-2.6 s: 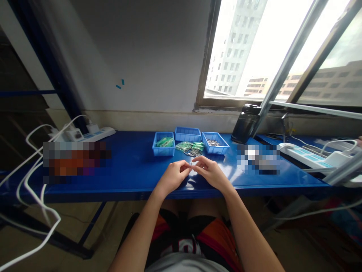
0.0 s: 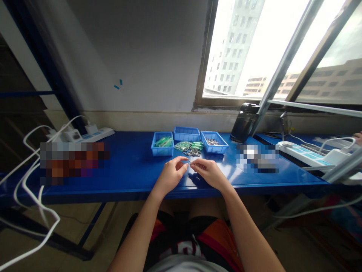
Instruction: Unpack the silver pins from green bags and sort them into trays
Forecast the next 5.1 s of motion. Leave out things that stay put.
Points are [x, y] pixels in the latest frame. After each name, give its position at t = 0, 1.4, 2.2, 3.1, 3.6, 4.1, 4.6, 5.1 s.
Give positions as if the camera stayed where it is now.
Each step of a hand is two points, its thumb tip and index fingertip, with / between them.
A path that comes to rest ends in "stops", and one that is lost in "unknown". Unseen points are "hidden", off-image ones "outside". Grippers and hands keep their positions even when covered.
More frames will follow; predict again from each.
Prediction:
left hand: [188, 164]/[190, 161] [190, 168]/[191, 170] [190, 171]/[191, 173] [191, 169]/[191, 173] [193, 169]/[190, 174] [192, 170]/[188, 174] [191, 167]/[187, 171] [188, 166]/[187, 167]

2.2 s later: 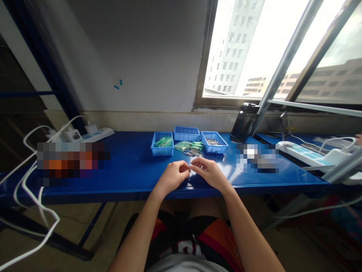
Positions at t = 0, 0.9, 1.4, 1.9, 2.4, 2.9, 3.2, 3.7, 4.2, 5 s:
left hand: [190, 171]/[190, 173] [191, 169]/[191, 173] [193, 169]/[190, 174] [192, 170]/[188, 174] [191, 167]/[187, 171] [188, 166]/[187, 167] [187, 165]/[187, 167] [190, 169]/[192, 170] [187, 166]/[188, 168] [190, 168]/[190, 171]
right hand: [191, 166]/[190, 166] [192, 167]/[188, 165] [191, 167]/[191, 168] [193, 166]/[189, 168] [194, 166]/[190, 167] [193, 165]/[190, 168] [192, 167]/[190, 170] [190, 171]/[189, 174] [192, 165]/[192, 168] [194, 164]/[190, 164]

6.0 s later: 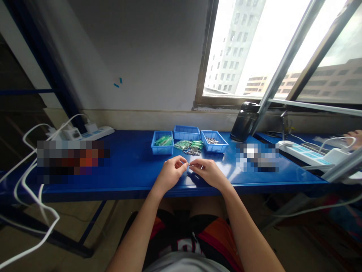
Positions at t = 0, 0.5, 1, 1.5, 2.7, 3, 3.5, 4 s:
small clear plastic wrapper: [188, 164] [190, 162] [193, 142] hidden hidden hidden hidden hidden
left hand: [188, 164]/[189, 166] [188, 165]/[189, 167] [187, 165]/[188, 166] [188, 166]/[189, 168] [166, 150]/[163, 145] [165, 151]/[165, 146] [181, 164]/[184, 163] [182, 166]/[184, 166]
right hand: [191, 167]/[190, 169] [193, 163]/[191, 164] [193, 142]/[191, 143] [186, 131]/[186, 133] [195, 153]/[194, 152] [196, 150]/[194, 150] [189, 143]/[187, 143] [189, 143]/[188, 145]

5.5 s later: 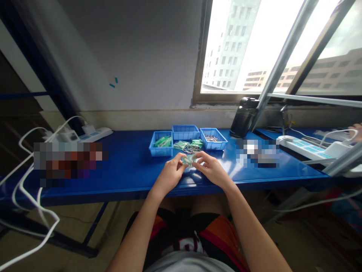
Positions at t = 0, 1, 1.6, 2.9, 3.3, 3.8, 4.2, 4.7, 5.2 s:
left hand: [187, 165]/[190, 160] [187, 165]/[191, 162] [187, 165]/[190, 163] [187, 165]/[187, 167] [187, 164]/[187, 168] [186, 163]/[188, 168] [187, 163]/[190, 166] [186, 162]/[186, 170] [186, 162]/[186, 170]
right hand: [193, 163]/[193, 160] [192, 164]/[190, 163] [191, 164]/[192, 167] [191, 166]/[192, 166] [192, 166]/[192, 166] [192, 166]/[192, 166] [191, 166]/[189, 167] [193, 163]/[195, 169] [195, 161]/[197, 168]

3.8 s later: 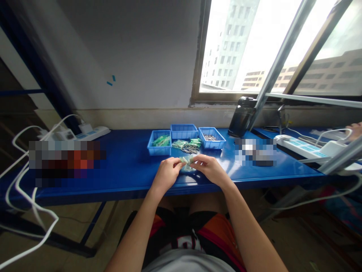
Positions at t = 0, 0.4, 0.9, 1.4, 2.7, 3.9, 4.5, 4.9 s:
left hand: [185, 162]/[186, 166] [185, 162]/[188, 165] [184, 160]/[185, 169] [184, 161]/[185, 169] [189, 162]/[193, 160] [185, 160]/[186, 156] [184, 161]/[183, 164] [184, 161]/[184, 164]

